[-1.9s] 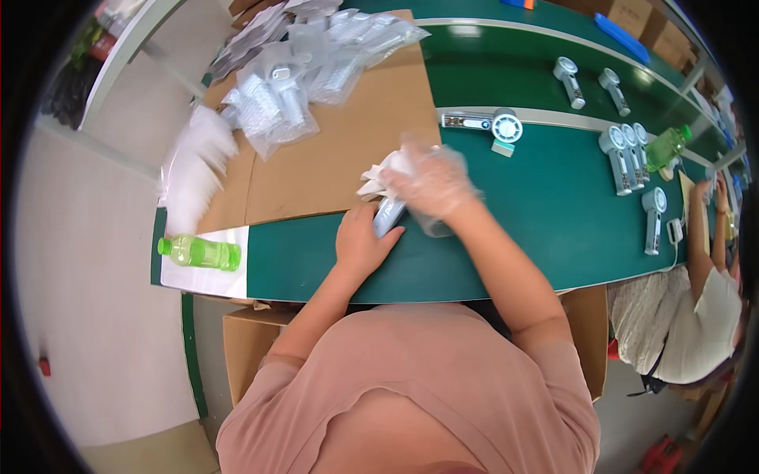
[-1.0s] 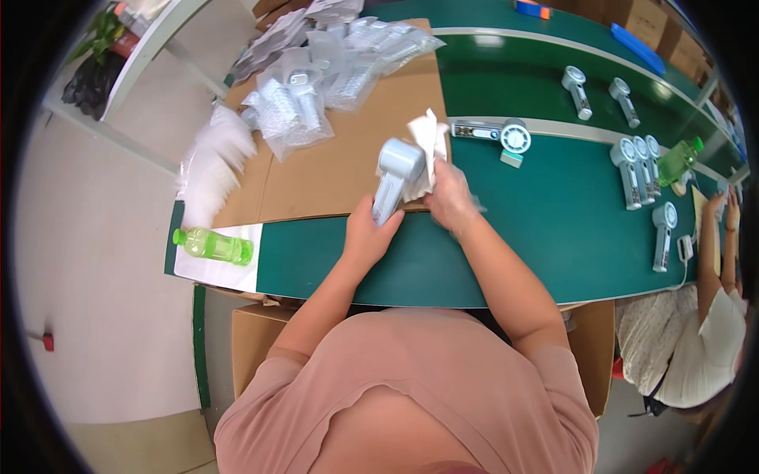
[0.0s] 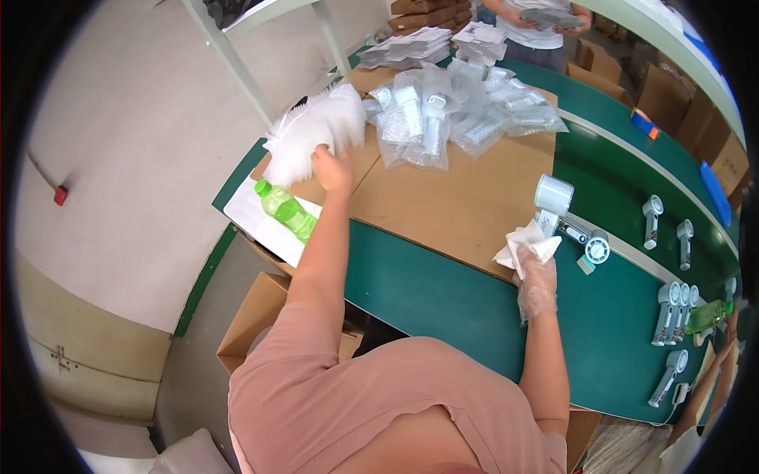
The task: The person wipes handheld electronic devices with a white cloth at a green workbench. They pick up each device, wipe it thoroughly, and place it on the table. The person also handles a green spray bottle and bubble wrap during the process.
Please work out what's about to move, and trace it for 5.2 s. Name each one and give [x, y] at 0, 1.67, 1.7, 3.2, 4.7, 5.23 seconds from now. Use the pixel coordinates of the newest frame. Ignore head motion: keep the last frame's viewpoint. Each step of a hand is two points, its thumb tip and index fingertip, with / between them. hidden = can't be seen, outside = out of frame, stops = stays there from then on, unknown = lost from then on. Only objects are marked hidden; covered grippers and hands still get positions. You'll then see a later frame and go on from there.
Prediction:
white cloth: [525, 246] [504, 251] [503, 251] [489, 274] [642, 289] [650, 293]
light blue handheld fan: [548, 209] [494, 207] [494, 205] [474, 214] [521, 144] [521, 144]
clear bubble wrap bag: hidden [481, 145] [482, 143] [461, 187] [523, 145] [523, 145]
left hand: [339, 149]/[330, 149] [492, 220]/[496, 212] [485, 213]/[489, 204] [493, 212]/[491, 225] [598, 208]/[601, 195] [620, 191]/[618, 192]
right hand: [518, 246]/[525, 236] [511, 244]/[507, 244] [513, 241]/[508, 239] [486, 299]/[500, 252] [659, 315]/[655, 279] [664, 322]/[659, 279]

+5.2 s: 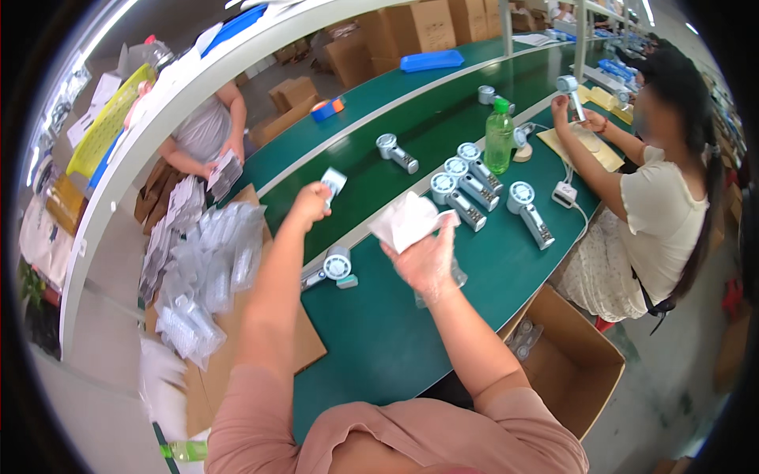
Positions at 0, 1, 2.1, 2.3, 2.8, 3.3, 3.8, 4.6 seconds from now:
white cloth: [409, 222] [317, 292] [324, 352] [326, 350] [325, 333] [321, 349] [318, 377] [313, 373]
light blue handheld fan: [330, 187] [314, 319] [291, 322] [297, 316] [327, 321] [288, 329] [283, 368] [278, 346]
clear bubble wrap bag: hidden hidden hidden hidden [244, 353] [246, 352] [247, 348] [246, 301]
left hand: [324, 194]/[326, 195] [313, 349]/[303, 329] [189, 376]/[178, 372] [183, 375]/[174, 373] [291, 353]/[283, 353] [280, 352]/[277, 352] [272, 349]/[275, 350] [283, 337]/[278, 327]
right hand: [449, 214]/[405, 202] [347, 275]/[322, 278] [312, 352]/[314, 331] [317, 347]/[318, 326] [319, 337]/[329, 312] [308, 349]/[307, 324] [301, 370]/[311, 365] [299, 349]/[299, 359]

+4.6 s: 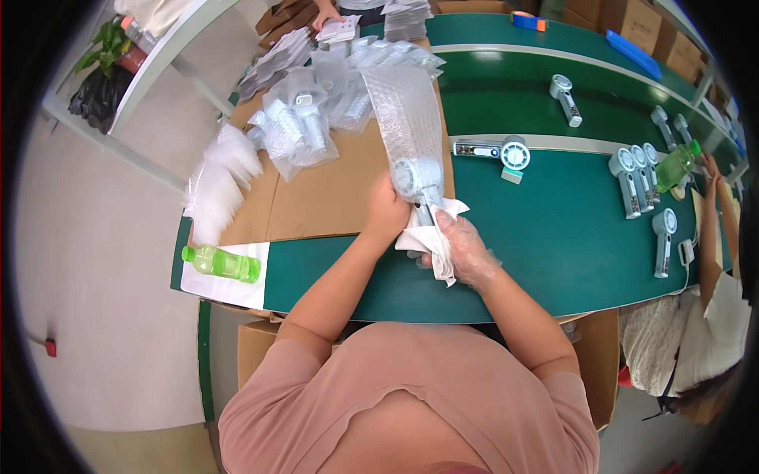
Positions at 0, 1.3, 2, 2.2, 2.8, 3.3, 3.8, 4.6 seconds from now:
white cloth: [432, 241] [439, 252] [581, 196] [583, 179] [586, 184] [585, 182] [444, 208] [456, 183]
light blue handheld fan: [419, 193] [408, 220] [355, 87] [362, 100] stops
light blue handheld fan: [566, 100] [566, 100] [566, 100] [566, 100] [547, 96] [516, 77] [378, 173] [373, 179]
clear bubble wrap bag: [407, 130] [404, 217] [355, 87] [361, 102] stops
left hand: [419, 187]/[418, 175] [391, 181]/[394, 188] [360, 103]/[365, 89] [453, 111]/[461, 95] [552, 130]/[548, 110] [487, 86]/[490, 80] [366, 200]/[361, 187] [370, 202]/[368, 190]
right hand: [439, 208]/[423, 219] [432, 259]/[429, 237] [611, 189]/[590, 165] [609, 176]/[593, 156] [606, 184]/[596, 168] [610, 171]/[585, 151] [466, 163]/[457, 175] [476, 175]/[467, 161]

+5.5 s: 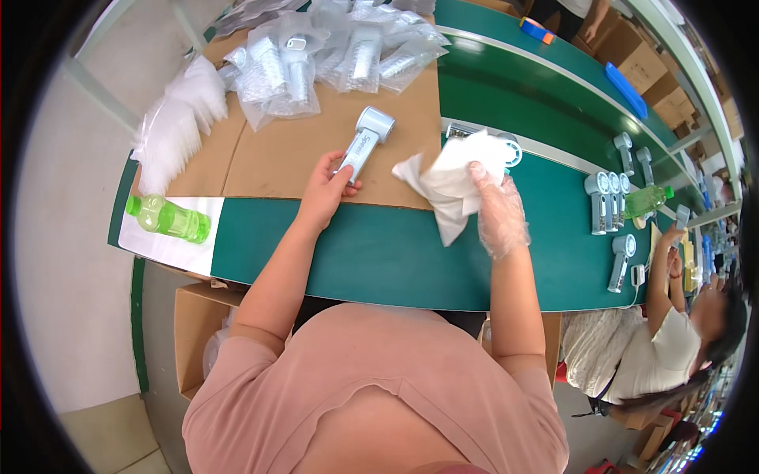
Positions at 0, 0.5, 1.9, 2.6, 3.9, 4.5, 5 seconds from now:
white cloth: [453, 180] [458, 220] [380, 177] [402, 176] [414, 198] stops
light blue handheld fan: [363, 143] [366, 147] [374, 192] [430, 171] [436, 141] [434, 141] [428, 137]
clear bubble wrap bag: hidden hidden hidden hidden hidden [210, 92] [316, 143]
left hand: [350, 167]/[346, 156] [350, 167]/[351, 159] [369, 221]/[371, 215] [412, 215]/[413, 207] [224, 120]/[217, 126] [234, 114]/[235, 114] [357, 167]/[346, 166]
right hand: [482, 164]/[474, 160] [486, 183]/[470, 180] [371, 178]/[380, 143] [454, 159]/[426, 149] [414, 187]/[419, 176] [416, 185]/[419, 175] [426, 171]/[427, 164]

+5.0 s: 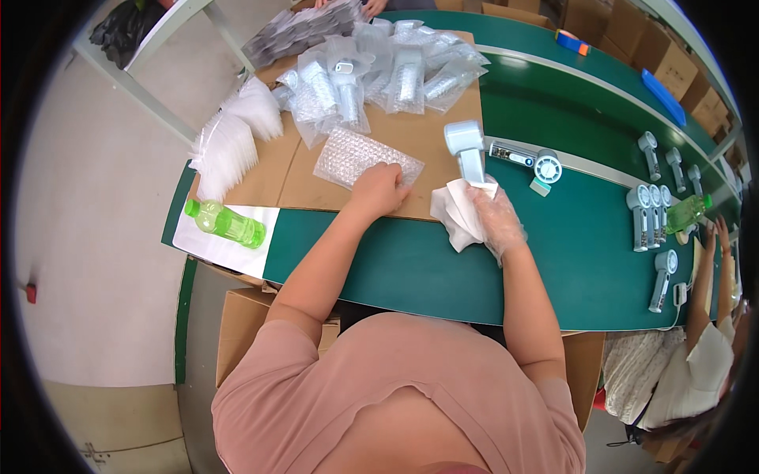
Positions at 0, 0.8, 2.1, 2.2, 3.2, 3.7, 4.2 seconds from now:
white cloth: [460, 211] [448, 237] [454, 226] [453, 226] [487, 226] [550, 218] [632, 174]
light blue handheld fan: [468, 154] [430, 190] [442, 168] [438, 166] [432, 144] [395, 91] [400, 97]
clear bubble wrap bag: [365, 161] [380, 148] [425, 144] [419, 145] [430, 124] [394, 94] [400, 102]
left hand: [404, 184]/[394, 183] [425, 173]/[423, 172] [439, 181]/[443, 175] [439, 179]/[444, 175] [416, 62]/[415, 63] [373, 118]/[378, 114] [414, 188]/[412, 163]
right hand: [469, 187]/[470, 181] [441, 206]/[438, 215] [447, 195]/[441, 204] [447, 196]/[441, 202] [509, 196]/[514, 171] [585, 218]/[569, 198] [652, 170]/[648, 169]

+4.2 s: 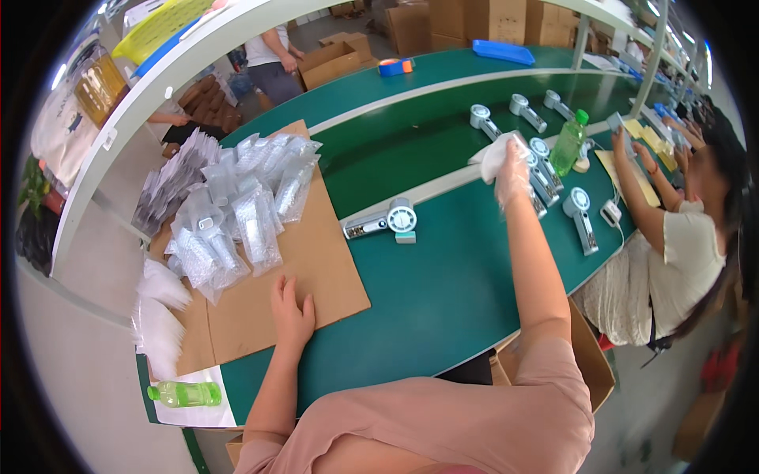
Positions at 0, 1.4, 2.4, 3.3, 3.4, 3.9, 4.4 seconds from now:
white cloth: [496, 156] [364, 233] [324, 284] [333, 298] [325, 298] [329, 316] [345, 299]
light blue handheld fan: [485, 122] [361, 216] [319, 324] [337, 280] [343, 280] [335, 274] [350, 246]
left hand: [307, 298]/[294, 279] [342, 284]/[332, 267] [333, 340]/[314, 328] [344, 314]/[325, 296] [352, 318]/[333, 298] [325, 335]/[328, 329] [176, 302]/[169, 299]
right hand: [510, 139]/[510, 138] [380, 202]/[357, 206] [314, 297]/[314, 264] [327, 287]/[323, 278] [331, 284]/[327, 278] [332, 312]/[335, 297] [349, 288]/[351, 272]

